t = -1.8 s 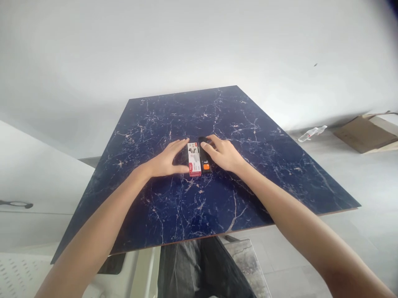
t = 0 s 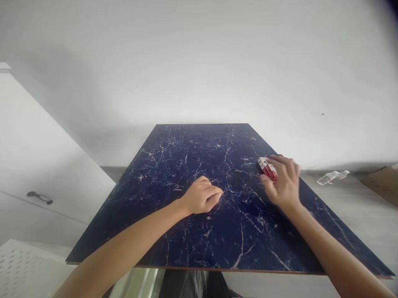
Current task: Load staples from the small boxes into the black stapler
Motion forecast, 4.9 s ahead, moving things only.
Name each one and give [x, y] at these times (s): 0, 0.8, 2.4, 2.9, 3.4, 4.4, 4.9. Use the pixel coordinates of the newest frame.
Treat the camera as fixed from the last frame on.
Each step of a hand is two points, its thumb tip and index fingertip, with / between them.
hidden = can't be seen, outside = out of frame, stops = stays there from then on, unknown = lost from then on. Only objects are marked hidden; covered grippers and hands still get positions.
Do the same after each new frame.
black stapler with orange button: [274, 159] [274, 159] [153, 163] [160, 160] [167, 159] [173, 156] [173, 156]
small white staple remover box: [263, 162] [263, 162] [158, 156] [162, 155] stops
red and white staple box: [270, 171] [270, 171] [150, 162] [152, 162] [154, 160] [151, 164] [151, 160]
left hand: [218, 195]/[222, 197] [207, 186]/[211, 179] [153, 164]/[153, 160] [157, 167]/[154, 158] [154, 167]/[154, 164] [157, 169]/[158, 157] [150, 163]/[152, 153]
right hand: [261, 175]/[262, 160] [203, 194]/[201, 173] [178, 149]/[178, 147] [177, 159]/[169, 151] [185, 151]/[180, 148] [190, 149]/[189, 145] [195, 150]/[194, 148]

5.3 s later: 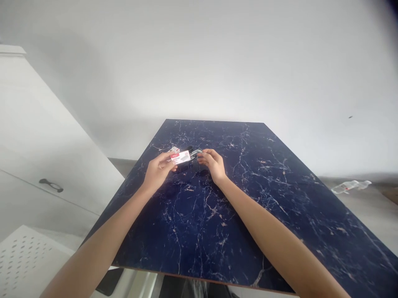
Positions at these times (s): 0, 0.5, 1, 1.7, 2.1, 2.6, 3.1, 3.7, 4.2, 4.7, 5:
black stapler with orange button: [192, 154] [192, 154] [192, 154] [192, 154] [192, 154] [192, 154] [192, 154] [192, 154] [180, 157] stops
red and white staple box: [181, 157] [185, 164] [177, 163] [186, 167] [183, 165] [182, 164] [183, 164] [159, 165] [142, 167] [146, 166] [147, 170]
left hand: [176, 162]/[176, 154] [179, 166]/[181, 160] [173, 164]/[173, 159] [183, 167]/[181, 165] [179, 165]/[176, 164] [178, 162]/[176, 161] [184, 167]/[183, 156] [151, 160]/[153, 159] [170, 169]/[176, 159] [158, 170]/[154, 164] [168, 169]/[165, 160]
right hand: [203, 154]/[203, 154] [193, 160]/[195, 158] [196, 157]/[197, 157] [193, 161]/[194, 162] [192, 162]/[193, 160] [193, 164]/[190, 163] [189, 164]/[186, 158] [199, 156]/[206, 144] [189, 163]/[191, 148] stops

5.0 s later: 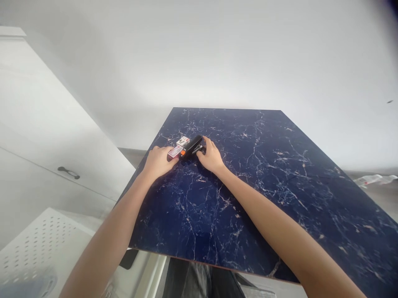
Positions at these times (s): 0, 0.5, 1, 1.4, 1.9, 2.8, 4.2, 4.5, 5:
red and white staple box: [159, 163] [162, 184] stops
red and white staple box: hidden [166, 155] [158, 153] [185, 181] stops
small white staple box with red border: [175, 151] [165, 146] [158, 145] [168, 152] hidden hidden [176, 167] stops
left hand: [179, 158]/[175, 149] [164, 148]/[160, 144] [155, 151]/[157, 147] [171, 154]/[170, 147] [188, 164]/[188, 158] [188, 164]/[185, 145] [179, 157]/[178, 148] [179, 157]/[179, 151] [180, 158]/[179, 145]
right hand: [200, 152]/[202, 136] [201, 153]/[201, 138] [201, 153]/[202, 138] [201, 152]/[201, 138] [198, 155]/[199, 139] [195, 155]/[197, 143] [212, 153]/[211, 150] [205, 158]/[203, 147] [194, 166]/[200, 150]

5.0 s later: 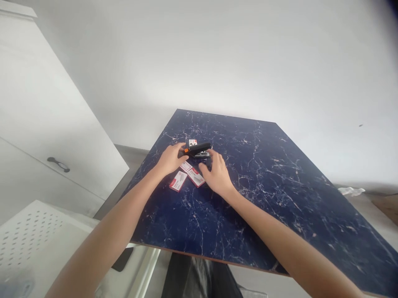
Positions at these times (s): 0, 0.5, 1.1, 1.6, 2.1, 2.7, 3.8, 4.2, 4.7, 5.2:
black stapler with orange button: [197, 151] [198, 151] [198, 150] [197, 151] [198, 151] [198, 151] [253, 170] [245, 169] [240, 169] [240, 169]
small white staple remover box: [193, 142] [193, 142] [193, 142] [193, 142] [193, 142] [193, 142] [224, 167] stops
red and white staple box: [197, 177] [195, 180] [238, 212] stops
small white staple box with red border: [186, 166] [186, 166] [186, 166] [186, 166] [186, 166] [186, 166] [186, 166] [221, 189] stops
left hand: [186, 155]/[186, 144] [180, 184]/[184, 152] [186, 154]/[188, 146] [183, 154]/[186, 150] [183, 156]/[185, 148] [184, 157]/[187, 148] [221, 176]/[221, 174] [218, 187]/[221, 183] [222, 171]/[230, 168] [221, 175]/[227, 168]
right hand: [202, 164]/[207, 150] [197, 186]/[199, 167] [212, 157]/[213, 146] [212, 153]/[210, 149] [209, 156]/[210, 144] [208, 158]/[208, 144] [237, 191]/[238, 186] [254, 179]/[254, 173] [255, 178]/[251, 169] [257, 178]/[252, 172]

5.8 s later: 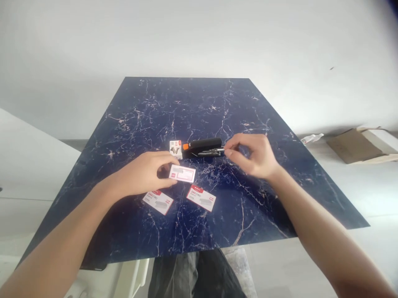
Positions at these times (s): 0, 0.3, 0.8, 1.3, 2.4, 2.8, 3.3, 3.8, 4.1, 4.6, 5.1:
red and white staple box: [201, 198] [201, 198] [201, 169] [191, 162] [183, 154] [184, 160] [183, 156] [196, 179] [206, 174] stops
small white staple box with red border: [182, 174] [195, 170] [188, 174] stops
short silver staple strip: hidden hidden hidden hidden [219, 144] [224, 150] [221, 157] [218, 164] [217, 167] [218, 163] [218, 170]
left hand: [176, 181]/[180, 169] [189, 179]/[190, 165] [187, 171]/[201, 159] [182, 162]/[183, 157] [172, 153]/[174, 155] [171, 157]/[168, 161] [168, 156]/[166, 160] [185, 176]/[193, 168] [180, 169]/[177, 173] [178, 158]/[181, 156] [178, 159]/[182, 158]
right hand: [225, 154]/[222, 154] [202, 176]/[200, 160] [205, 181]/[202, 166] [208, 160]/[207, 155] [225, 145]/[220, 148] [234, 149]/[233, 147] [213, 152]/[214, 163] [217, 178]/[209, 181] [221, 170]/[215, 166] [225, 167]/[224, 169] [220, 173]/[213, 172]

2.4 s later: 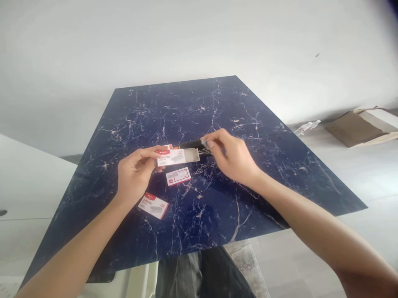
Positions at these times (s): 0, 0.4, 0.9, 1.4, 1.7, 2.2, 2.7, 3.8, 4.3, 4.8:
red and white staple box: [172, 156] [173, 162] [171, 159] [184, 180] [194, 174] stops
short silver staple strip: [205, 143] [209, 149] [208, 156] [207, 162] [207, 165] [209, 162] [210, 168] hidden hidden hidden
left hand: [160, 157]/[162, 159] [159, 161]/[157, 165] [156, 160]/[155, 165] [172, 179]/[181, 169] [170, 172]/[169, 176] [167, 162]/[171, 159] stops
right hand: [210, 144]/[207, 147] [218, 146]/[217, 145] [198, 152]/[202, 162] [201, 177]/[197, 180] [211, 168]/[205, 165] [216, 164]/[216, 166] [212, 172]/[205, 171] [217, 147]/[210, 148] stops

